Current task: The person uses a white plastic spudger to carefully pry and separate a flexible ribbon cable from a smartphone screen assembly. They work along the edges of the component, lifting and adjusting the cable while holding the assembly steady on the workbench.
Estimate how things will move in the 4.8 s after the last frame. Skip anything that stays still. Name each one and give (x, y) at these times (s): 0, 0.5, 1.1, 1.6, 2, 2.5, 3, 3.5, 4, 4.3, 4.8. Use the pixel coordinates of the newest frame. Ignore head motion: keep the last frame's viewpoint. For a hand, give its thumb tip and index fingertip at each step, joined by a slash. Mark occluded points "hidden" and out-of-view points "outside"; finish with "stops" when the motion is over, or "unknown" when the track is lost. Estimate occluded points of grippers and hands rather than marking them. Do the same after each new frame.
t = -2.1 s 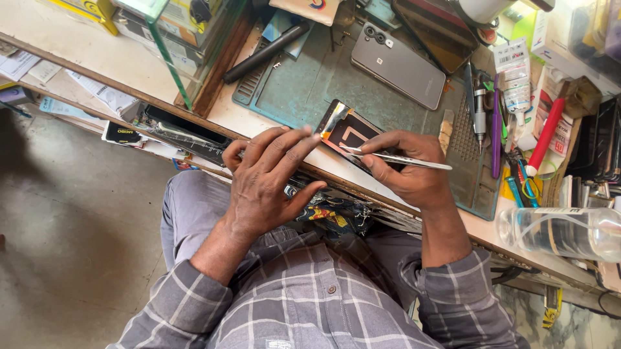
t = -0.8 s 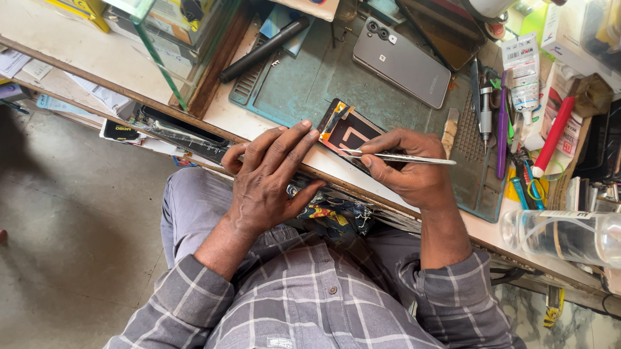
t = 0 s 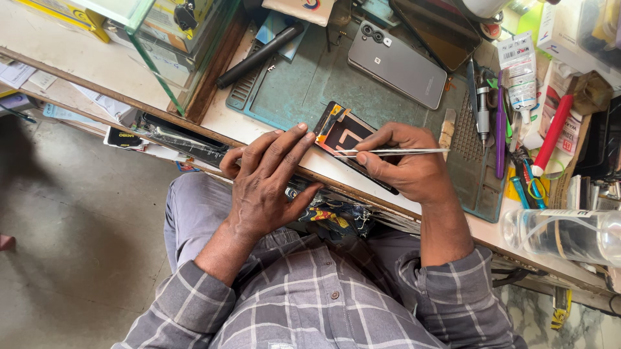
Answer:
metal tweezers: (394, 152) (394, 153) (388, 154) (394, 170) (382, 161) (375, 161) (419, 173) (413, 163) (419, 170) (451, 184) (414, 237)
left hand: (316, 188)/(308, 135) (316, 187)/(309, 135) (317, 187)/(309, 136) (316, 189)/(306, 134) (330, 193)/(306, 137) (332, 194)/(308, 137) (334, 189)/(306, 134) (334, 189)/(307, 133) (336, 187)/(308, 131) (333, 185)/(306, 130) (359, 240)/(355, 221)
right hand: (360, 159)/(362, 151) (358, 159)/(361, 150) (354, 159)/(357, 148) (353, 164)/(361, 156) (342, 160)/(346, 149) (333, 159)/(338, 148) (374, 175)/(379, 166) (369, 168)/(373, 160) (374, 173)/(379, 164) (405, 188)/(412, 180) (373, 243)/(376, 232)

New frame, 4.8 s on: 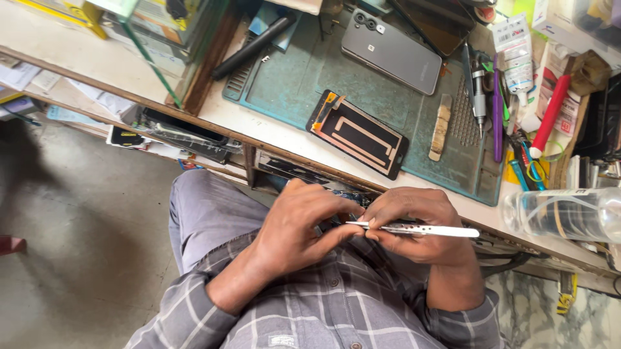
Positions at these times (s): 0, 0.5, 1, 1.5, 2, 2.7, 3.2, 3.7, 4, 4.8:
metal tweezers: (414, 229) (446, 199) (387, 112) (380, 121) (380, 120) (374, 118) (380, 113) (383, 116) (397, 114) (410, 151)
phone screen assembly with copper strips: (358, 135) (358, 135) (356, 147) (350, 140) (352, 142) (351, 141) (353, 144) (355, 144) (358, 143) (359, 134)
left hand: (357, 233)/(354, 214) (338, 215)/(311, 219) (344, 196)/(318, 124) (341, 192)/(318, 123) (340, 193)/(320, 122) (340, 193)/(317, 123) (339, 195)/(317, 124) (339, 197)/(317, 123) (339, 196)/(319, 121) (328, 196)/(330, 153)
right hand: (373, 236)/(375, 224) (407, 197)/(412, 185) (346, 114)/(352, 102) (343, 118)/(347, 112) (343, 113)/(346, 109) (338, 115)/(340, 109) (342, 111)/(343, 106) (348, 111)/(346, 109) (363, 101)/(364, 96) (379, 140)/(384, 131)

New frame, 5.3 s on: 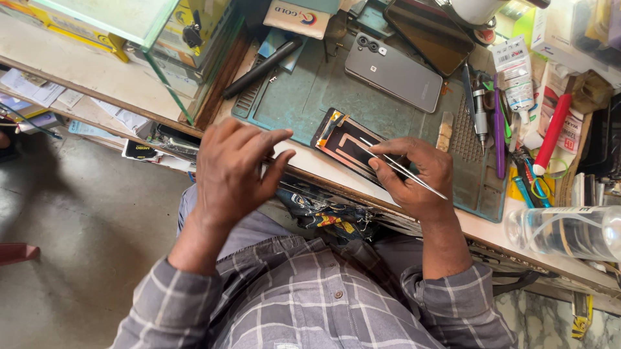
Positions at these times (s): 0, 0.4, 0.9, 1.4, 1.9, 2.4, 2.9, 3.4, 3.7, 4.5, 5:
metal tweezers: (402, 170) (396, 172) (387, 173) (383, 175) (385, 175) (404, 173) (415, 176) (408, 195) (401, 196) (432, 193) (445, 194)
left hand: (292, 154)/(287, 133) (303, 145)/(289, 138) (305, 141)/(287, 137) (309, 143)/(290, 138) (309, 143)/(288, 138) (309, 142)/(289, 137) (311, 146)/(290, 136) (310, 148)/(288, 136) (310, 149)/(288, 138) (309, 147)/(288, 137) (301, 135)/(295, 129)
right hand: (371, 158)/(376, 148) (367, 161)/(371, 149) (352, 169)/(358, 162) (349, 170)/(351, 163) (353, 172)/(355, 165) (372, 171)/(369, 157) (385, 161)/(387, 151) (376, 183)/(379, 175) (368, 182)/(370, 174) (395, 184)/(399, 175) (407, 183)/(410, 176)

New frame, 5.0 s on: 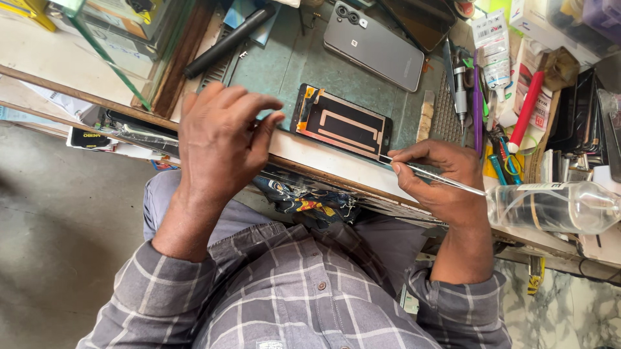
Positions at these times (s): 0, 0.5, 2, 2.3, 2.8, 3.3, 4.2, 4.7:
metal tweezers: (434, 176) (429, 173) (362, 148) (380, 150) (420, 164) (397, 153) (387, 167) (384, 171)
left hand: (284, 116)/(276, 109) (285, 120)/(292, 106) stops
right hand: (395, 166)/(398, 158) (391, 162)/(393, 157) (324, 146)/(327, 133) (339, 144)/(342, 136) (377, 159)/(381, 150) (355, 148)/(357, 143) (347, 165)/(357, 155) (343, 164)/(352, 156)

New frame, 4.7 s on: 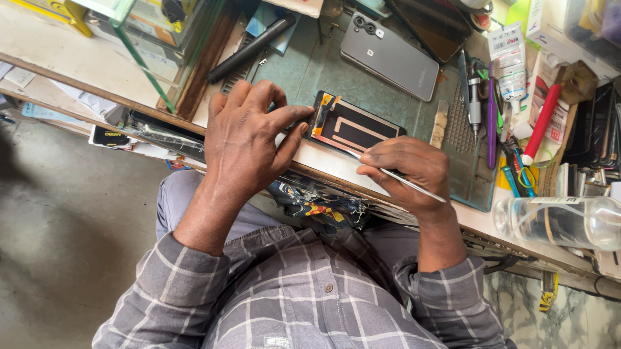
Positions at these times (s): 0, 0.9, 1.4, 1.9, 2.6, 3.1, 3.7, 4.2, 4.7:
metal tweezers: (398, 177) (412, 176) (406, 184) (402, 180) (399, 238) (406, 230) (436, 161) (425, 157) (416, 155)
phone screen assembly with copper strips: (357, 129) (359, 129) (357, 128) (357, 129) (371, 138) (371, 138) (372, 140) (374, 139) (366, 135)
left hand: (304, 127)/(308, 112) (306, 129)/(308, 111) (304, 128)/(305, 111) (303, 136)/(305, 113) (354, 210)/(360, 195) (348, 202)/(321, 200) (359, 131)/(326, 127) (350, 114)/(333, 112) (344, 117)/(324, 113)
right hand: (358, 169)/(366, 162) (373, 165)/(382, 156) (367, 182)/(372, 177) (368, 167)/(372, 153) (361, 229)/(354, 221) (373, 230)/(371, 220) (417, 146)/(423, 136) (403, 148)/(411, 134) (396, 145)/(405, 129)

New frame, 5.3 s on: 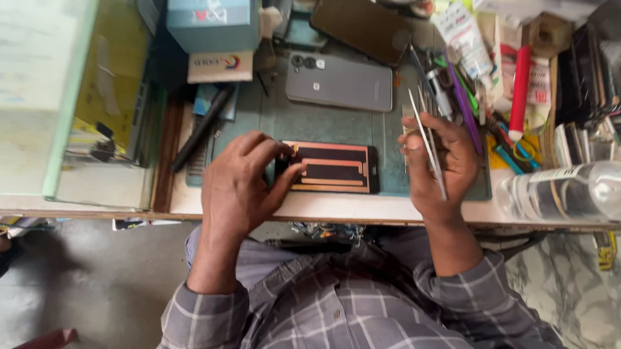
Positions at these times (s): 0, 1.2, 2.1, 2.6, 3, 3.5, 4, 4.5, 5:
metal tweezers: (428, 143) (455, 140) (400, 170) (408, 159) (376, 174) stops
left hand: (302, 167)/(285, 157) (301, 165)/(293, 151) (281, 150)/(282, 145) (271, 142)/(270, 141) (267, 142)/(264, 142) (309, 183)/(287, 118) (273, 169)/(277, 105) (272, 165)/(275, 110) (262, 160)/(270, 117)
right hand: (412, 139)/(424, 117) (445, 134)/(437, 118) (382, 171)/(376, 155) (389, 151)/(385, 139) (353, 170)/(356, 163) stops

